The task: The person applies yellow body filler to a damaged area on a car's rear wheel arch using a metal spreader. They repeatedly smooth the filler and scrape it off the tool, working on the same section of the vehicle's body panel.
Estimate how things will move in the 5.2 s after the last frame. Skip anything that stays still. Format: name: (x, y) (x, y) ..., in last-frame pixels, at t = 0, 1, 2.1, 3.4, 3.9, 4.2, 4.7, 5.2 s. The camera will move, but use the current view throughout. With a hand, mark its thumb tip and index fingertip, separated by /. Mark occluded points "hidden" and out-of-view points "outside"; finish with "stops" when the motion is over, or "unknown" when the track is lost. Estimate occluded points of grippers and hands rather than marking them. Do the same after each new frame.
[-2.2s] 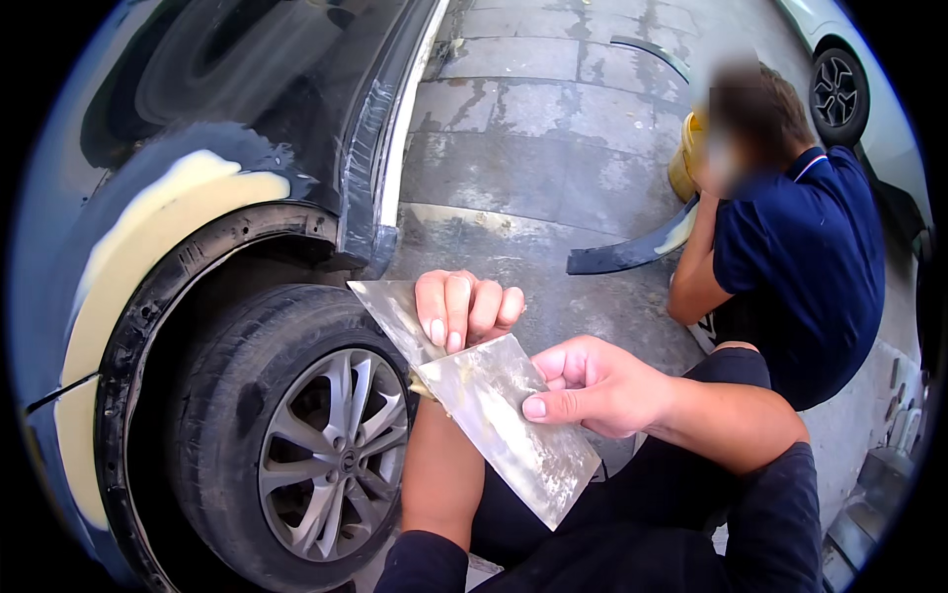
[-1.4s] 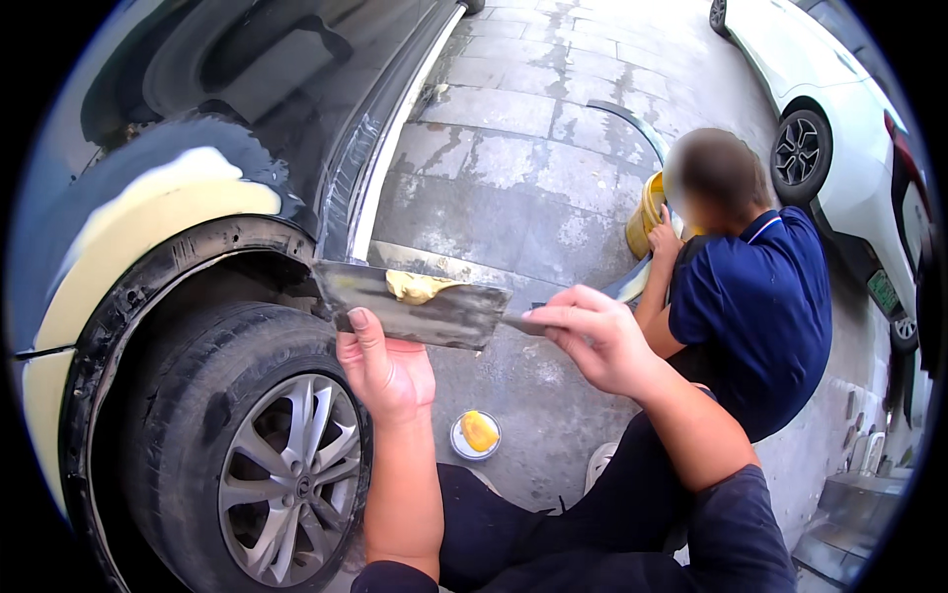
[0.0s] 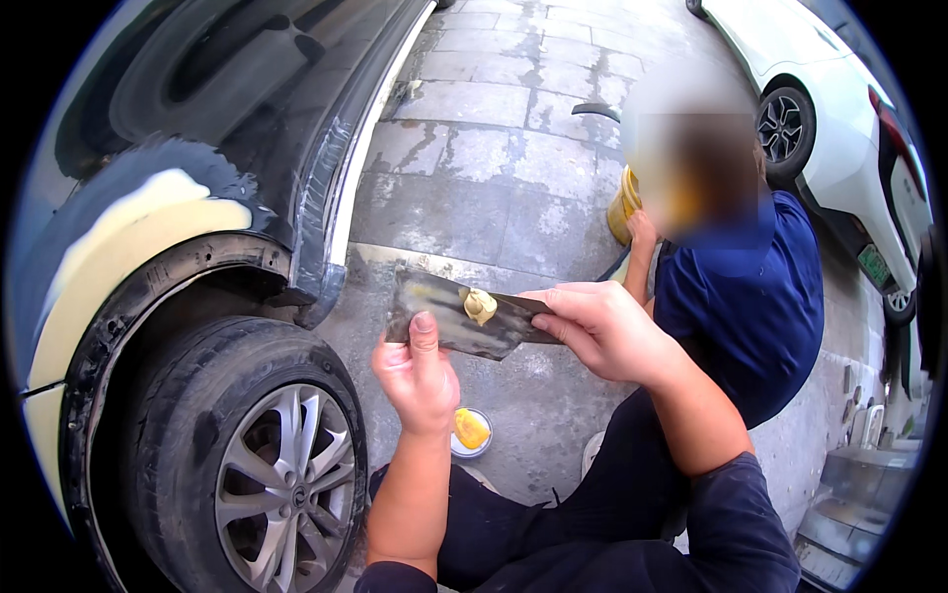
metal spreader with a lump of yellow filler: (459, 317) (454, 310) (402, 478) (372, 513) (350, 517) (350, 519) (338, 528) (253, 515)
flat rectangular metal spreader: (530, 319) (549, 330) (358, 390) (317, 443) (309, 453) (305, 448) (274, 442) (246, 506)
left hand: (418, 317)/(430, 304) (403, 304)/(424, 295) (365, 461)/(388, 449) (331, 497)/(340, 491) (321, 503)/(331, 488) (312, 504)/(321, 488) (296, 511)/(307, 495) (243, 537)/(234, 508)
right hand: (547, 321)/(526, 298) (558, 319)/(539, 301) (379, 216)/(418, 263) unknown

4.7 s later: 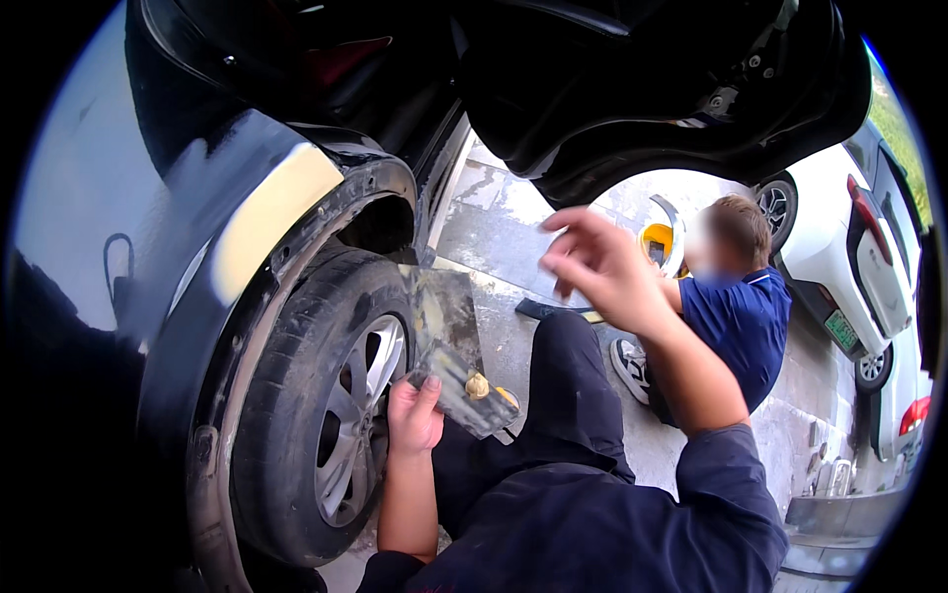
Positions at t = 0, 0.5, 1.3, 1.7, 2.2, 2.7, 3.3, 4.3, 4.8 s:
metal spreader with a lump of yellow filler: (467, 394) (409, 366) (413, 395) (405, 389) (405, 375) (377, 382) (404, 378) (390, 401) (389, 419)
flat rectangular metal spreader: (441, 314) (513, 285) (465, 383) (483, 363) (482, 332) (484, 375) (455, 364) (442, 283) (258, 332)
left hand: (433, 378)/(446, 366) (384, 388)/(383, 362) (424, 410)/(416, 409) (401, 412)/(392, 396) (354, 389)/(362, 359) (363, 419)/(351, 389) (417, 395)/(404, 386) (370, 412)/(375, 404) (369, 420)/(379, 422)
right hand: (566, 248)/(559, 238) (526, 271)/(516, 279) (488, 380)/(478, 369) (497, 338)/(475, 335) (506, 339)/(478, 316) (504, 371)/(519, 371) (473, 361)/(476, 358) (453, 287)/(429, 262) (295, 407)/(220, 408)

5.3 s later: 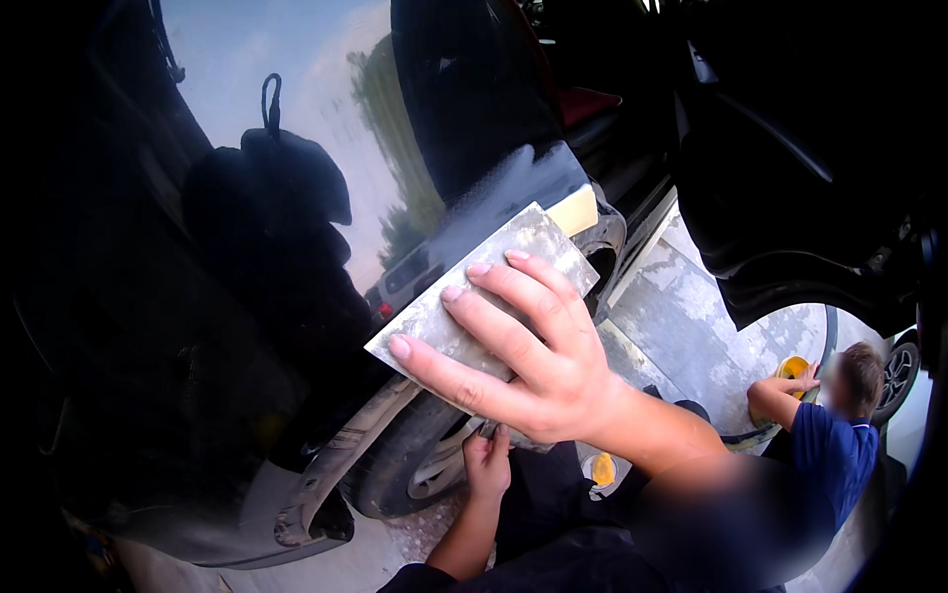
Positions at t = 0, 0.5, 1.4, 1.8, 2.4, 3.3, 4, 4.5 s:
metal spreader with a lump of yellow filler: (511, 437) (519, 439) (533, 443) (534, 437) (535, 429) (533, 436) (543, 428) (546, 425)
flat rectangular metal spreader: (481, 304) (485, 339) (482, 312) (507, 347) (518, 223) (520, 312) (557, 188) (551, 220)
left hand: (502, 424)/(510, 428) (508, 423)/(512, 413) (510, 429)/(516, 433) (515, 428)/(520, 420) (516, 427)/(522, 429) (518, 424)/(524, 425) (524, 425)/(529, 426) (528, 420)/(533, 422)
right hand: (460, 364)/(416, 347) (463, 389)/(424, 373) (456, 362)/(416, 347) (486, 396)/(451, 372) (514, 277)/(458, 245) (501, 363)/(470, 333) (547, 229)/(496, 196) (539, 267)/(497, 230)

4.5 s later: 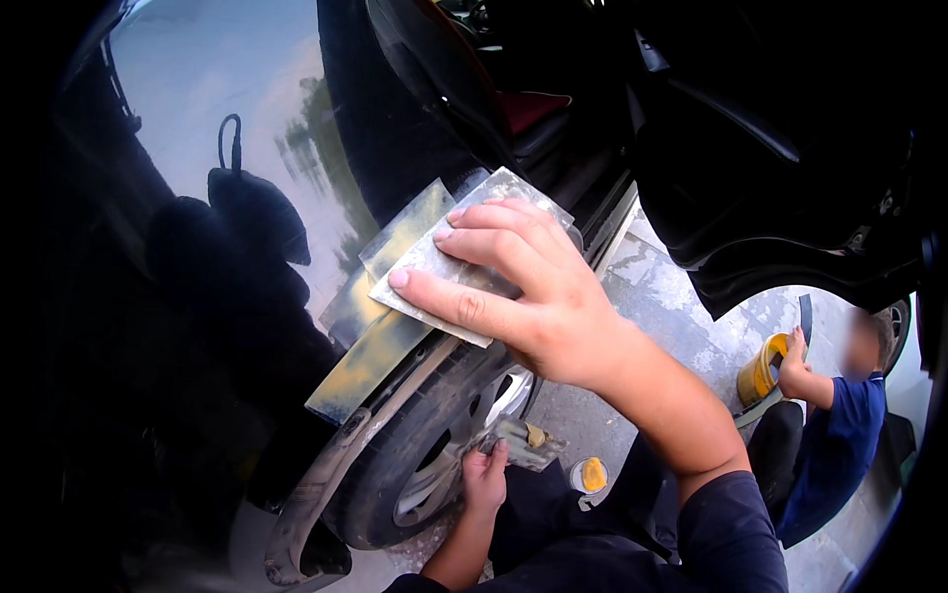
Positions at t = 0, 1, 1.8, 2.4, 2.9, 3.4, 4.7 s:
flat rectangular metal spreader: (471, 259) (496, 342) (443, 248) (467, 329) (508, 323) (512, 199) (525, 305)
right hand: (467, 308)/(412, 280) (493, 382)/(453, 356) (443, 304)/(374, 288) (454, 376)/(412, 357) (508, 355)/(469, 325) (511, 236)/(458, 206) (524, 341)/(491, 313)

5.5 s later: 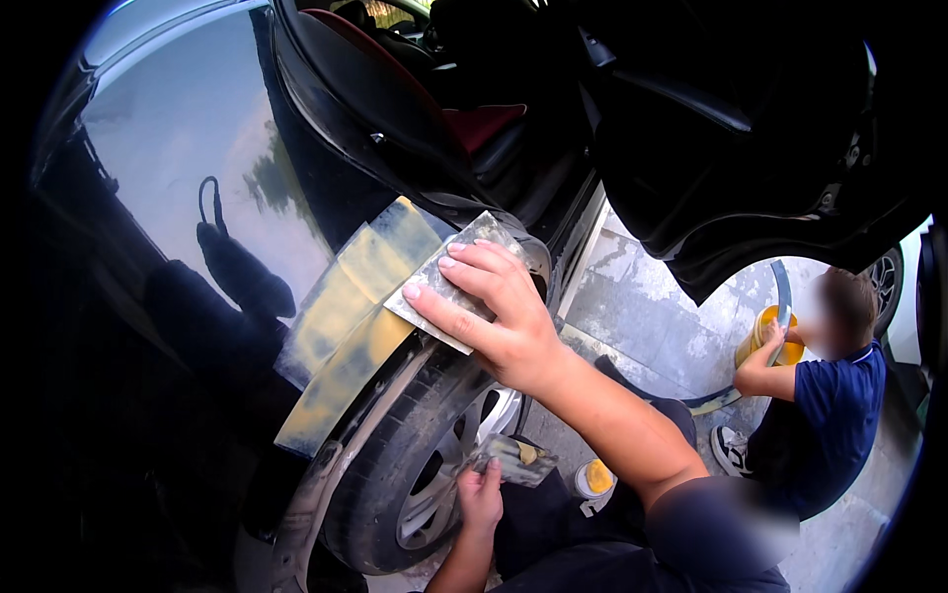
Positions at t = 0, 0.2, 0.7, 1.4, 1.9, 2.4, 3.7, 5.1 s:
metal spreader with a lump of yellow filler: (514, 460) (512, 461) (509, 462) (495, 427) (475, 441) (474, 448) (462, 425) (478, 443)
flat rectangular metal spreader: (456, 283) (466, 304) (511, 328) (578, 390) (576, 420) (525, 449) (612, 396) (600, 322)
left hand: (493, 460)/(500, 458) (492, 461)/(497, 460) (485, 463)/(492, 463) (454, 436)/(462, 413) (452, 475)/(447, 450) (472, 488)/(461, 452) (434, 452)/(431, 422) (446, 463)/(451, 443)
right hand: (457, 319)/(421, 295) (457, 339)/(428, 317) (510, 357)/(493, 333) (598, 399)/(569, 367) (590, 423)/(568, 399) (545, 456)/(519, 425) (618, 404)/(600, 387) (624, 307)/(607, 289)

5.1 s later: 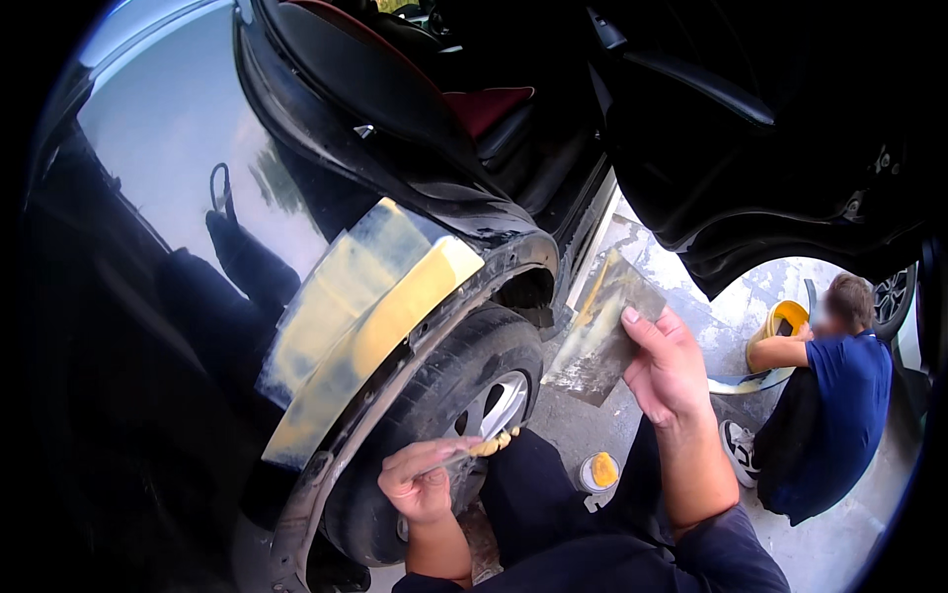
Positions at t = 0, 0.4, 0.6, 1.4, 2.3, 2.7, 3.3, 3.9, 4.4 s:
metal spreader with a lump of yellow filler: (474, 449) (470, 447) (471, 446) (471, 453) (477, 449) (456, 415) (480, 457) (466, 451) (462, 454)
flat rectangular metal spreader: (604, 326) (503, 253) (485, 223) (436, 192) (494, 239) (548, 361) (461, 203) (507, 263) (558, 378)
left hand: (440, 470)/(447, 448) (423, 470)/(449, 444) (419, 469)/(447, 442) (430, 454)/(450, 444) (430, 448)/(450, 439) (429, 435)/(427, 410) (421, 491)/(415, 465) (423, 480)/(417, 456) (407, 457)/(410, 434)
right hand: (630, 311)/(613, 290) (513, 300)/(463, 266) (475, 280)/(433, 251) (439, 251)/(398, 225) (491, 290)/(459, 277) (571, 369)/(537, 352) (474, 256)/(414, 231) (519, 314)/(473, 296) (578, 386)/(550, 372)

